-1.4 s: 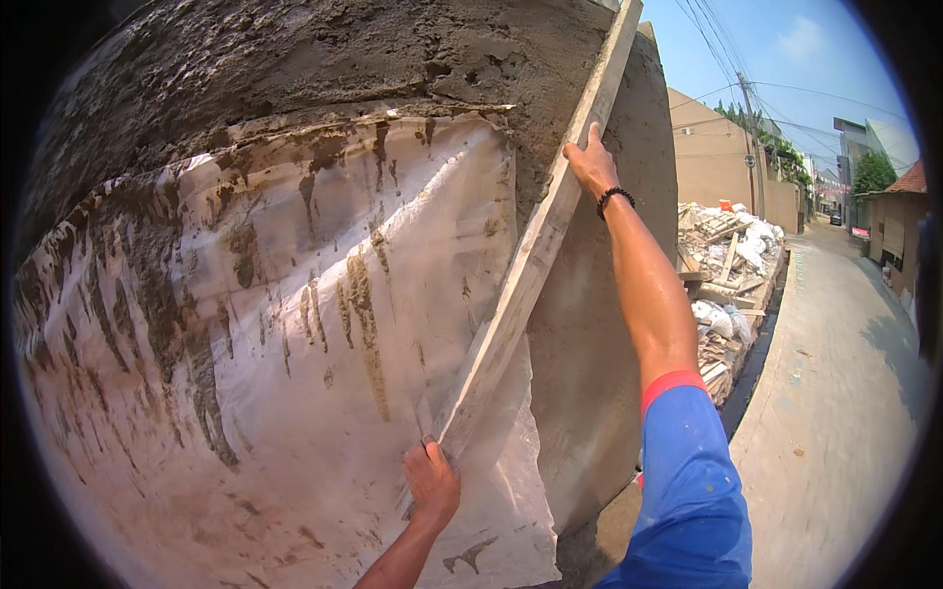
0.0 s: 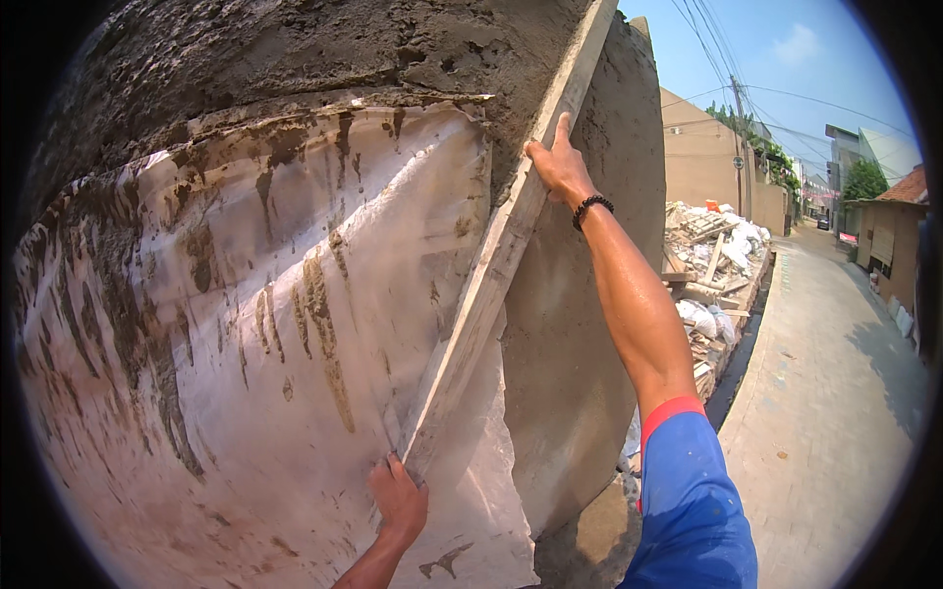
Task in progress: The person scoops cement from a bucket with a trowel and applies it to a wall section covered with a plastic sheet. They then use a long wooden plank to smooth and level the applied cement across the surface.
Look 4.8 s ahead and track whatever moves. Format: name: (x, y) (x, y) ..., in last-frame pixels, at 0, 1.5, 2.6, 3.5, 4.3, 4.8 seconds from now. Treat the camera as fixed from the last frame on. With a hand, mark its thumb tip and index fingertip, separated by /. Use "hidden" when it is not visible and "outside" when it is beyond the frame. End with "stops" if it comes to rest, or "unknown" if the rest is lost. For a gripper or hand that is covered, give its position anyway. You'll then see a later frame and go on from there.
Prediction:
long wooden plank: (501, 250) (503, 218) (505, 256) (513, 261) (492, 288) (505, 216)
left hand: (423, 486)/(389, 456) (423, 465)/(392, 433) (386, 490)/(362, 454) (407, 504)/(375, 471) (391, 512)/(362, 481) (408, 462)/(383, 427)
right hand: (529, 146)/(570, 120) (531, 112)/(569, 86) (543, 168)/(585, 142) (534, 186)/(577, 154) (520, 201)/(566, 165) (540, 110)/(578, 88)

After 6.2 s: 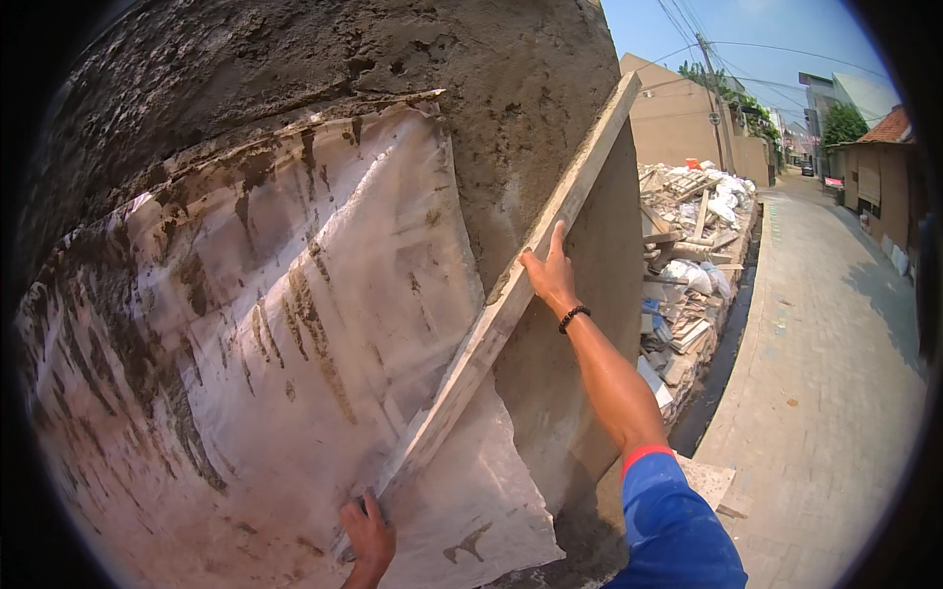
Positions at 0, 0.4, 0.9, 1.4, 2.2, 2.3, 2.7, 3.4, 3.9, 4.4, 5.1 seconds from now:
long wooden plank: (501, 318) (495, 247) (508, 290) (501, 232) (507, 220) (508, 225) (501, 311) (324, 308) (174, 276) (191, 247) (221, 252)
left hand: (383, 521)/(365, 491) (407, 475)/(385, 443) (409, 503)/(386, 472) (428, 463)/(404, 432) (428, 464)/(405, 432) (425, 466)/(402, 434) (386, 511)/(367, 482) (266, 569)/(226, 540) (139, 501)/(109, 468) (144, 490)/(115, 453) (185, 508)/(154, 475)
right hand: (522, 252)/(564, 222) (529, 155)/(563, 129) (532, 213)/(569, 185) (527, 138)/(562, 113) (527, 139)/(561, 114) (529, 143)/(565, 118) (535, 239)/(573, 213) (361, 188)/(440, 138) (235, 154)/(327, 104) (247, 128)/(332, 81) (269, 127)/(347, 77)

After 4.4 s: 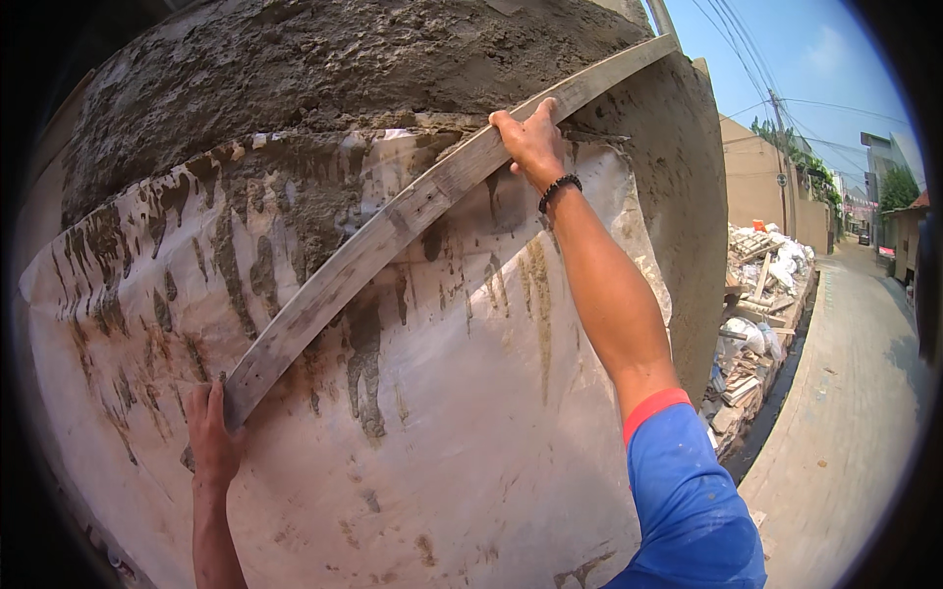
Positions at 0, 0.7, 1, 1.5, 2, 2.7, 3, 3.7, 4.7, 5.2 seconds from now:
long wooden plank: (430, 197) (459, 212) (462, 176) (451, 269) (448, 277) (468, 252) (478, 242) (486, 225) (397, 224) (357, 215)
left hand: (236, 431)/(215, 384) (285, 458)/(264, 416) (311, 430)/(287, 383) (309, 467)/(289, 422) (304, 489)/(276, 454) (295, 489)/(265, 456) (303, 487)/(275, 452) (314, 474)/(287, 444) (279, 494)/(251, 469) (249, 474)/(221, 446)
right hand: (494, 119)/(556, 107) (510, 126)/(564, 107) (518, 81)/(564, 63) (540, 143)/(593, 126) (530, 154)/(582, 135) (529, 159)/(580, 141) (538, 150)/(585, 132) (542, 130)/(587, 112) (453, 113)/(511, 84) (439, 87)/(497, 63)

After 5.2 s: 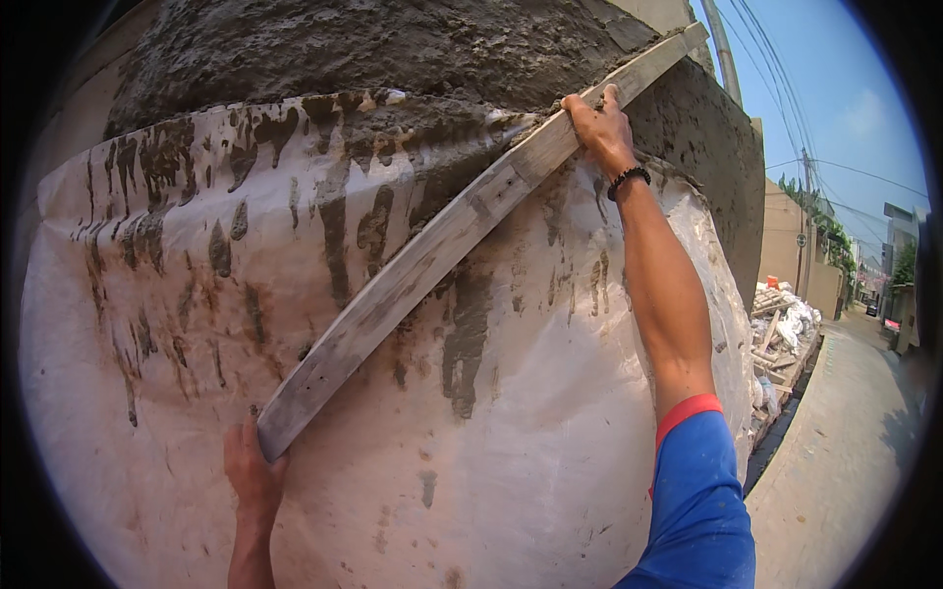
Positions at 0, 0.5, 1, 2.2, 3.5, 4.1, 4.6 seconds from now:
long wooden plank: (486, 200) (487, 194) (459, 226) (469, 148) (419, 179) (427, 106) (458, 106)
left hand: (278, 453)/(253, 417) (295, 439)/(267, 399) (261, 468)/(235, 434) (263, 419)/(240, 387) (237, 440)/(211, 411) (240, 399)/(212, 363) (210, 412)/(181, 382)
right hand: (569, 101)/(614, 93) (578, 84)/(617, 79) (546, 120)/(602, 109) (556, 57)/(598, 52) (517, 73)/(571, 64) (518, 19)/(560, 13) (553, 34)/(596, 37)

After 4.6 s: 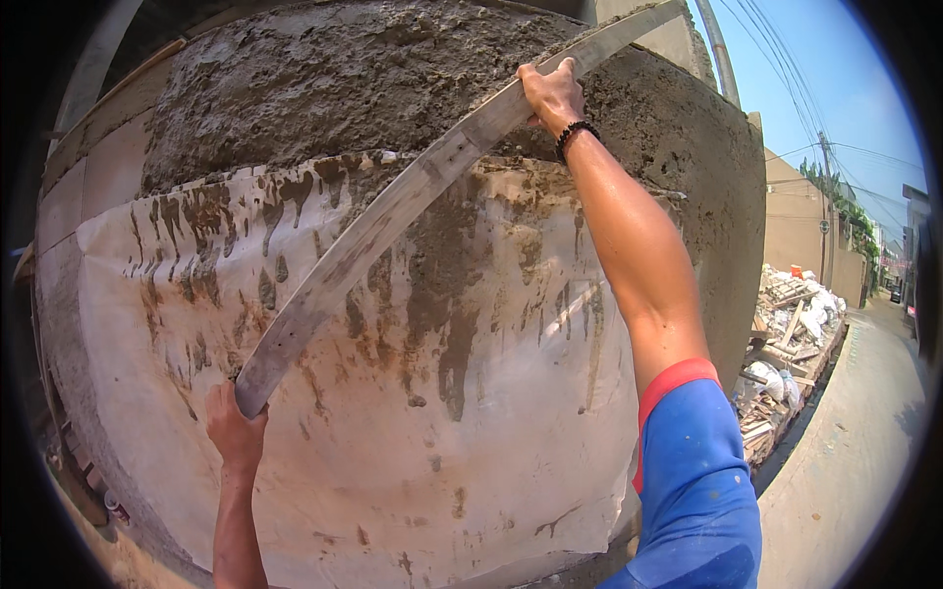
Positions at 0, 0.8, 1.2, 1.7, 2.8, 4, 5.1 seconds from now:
long wooden plank: (439, 165) (628, 523) outside outside outside (186, 300) (224, 288)
left hand: (260, 410)/(236, 387) outside outside outside outside (119, 417)/(102, 390) (160, 429)/(150, 402)
right hand: (525, 75)/(570, 66) (673, 479)/(705, 470) (645, 572)/(672, 570) (609, 572)/(643, 569) outside (261, 207)/(361, 187) (251, 217)/(322, 186)

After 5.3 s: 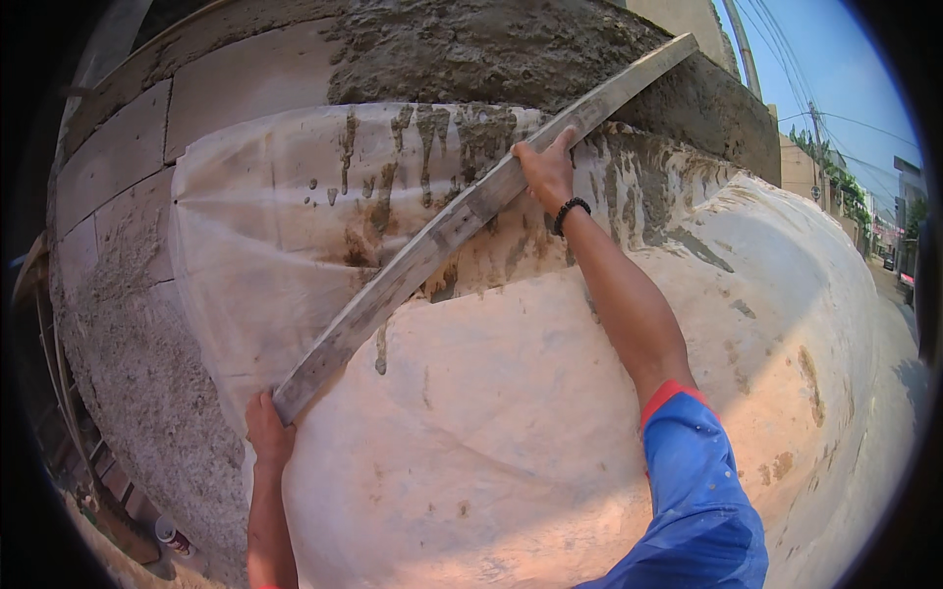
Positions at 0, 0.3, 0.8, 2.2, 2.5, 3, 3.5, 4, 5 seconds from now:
long wooden plank: (466, 216) (475, 201) (475, 180) (372, 180) (361, 159) (352, 177) (325, 183) (314, 134) (381, 234)
left hand: (286, 426)/(269, 394) (291, 417)/(276, 386) (311, 404)/(292, 370) (235, 395)/(221, 365) (225, 366)/(212, 336) (224, 389)/(210, 360) (204, 392)/(190, 370) (188, 353)/(173, 323) (215, 442)/(203, 417)
right hand: (516, 149)/(574, 138) (527, 130)/(582, 119) (534, 98)/(587, 86) (450, 86)/(520, 71) (459, 56)/(528, 45) (435, 77)/(503, 62) (396, 88)/(471, 64) (405, 35)/(477, 20) (445, 155)/(518, 132)

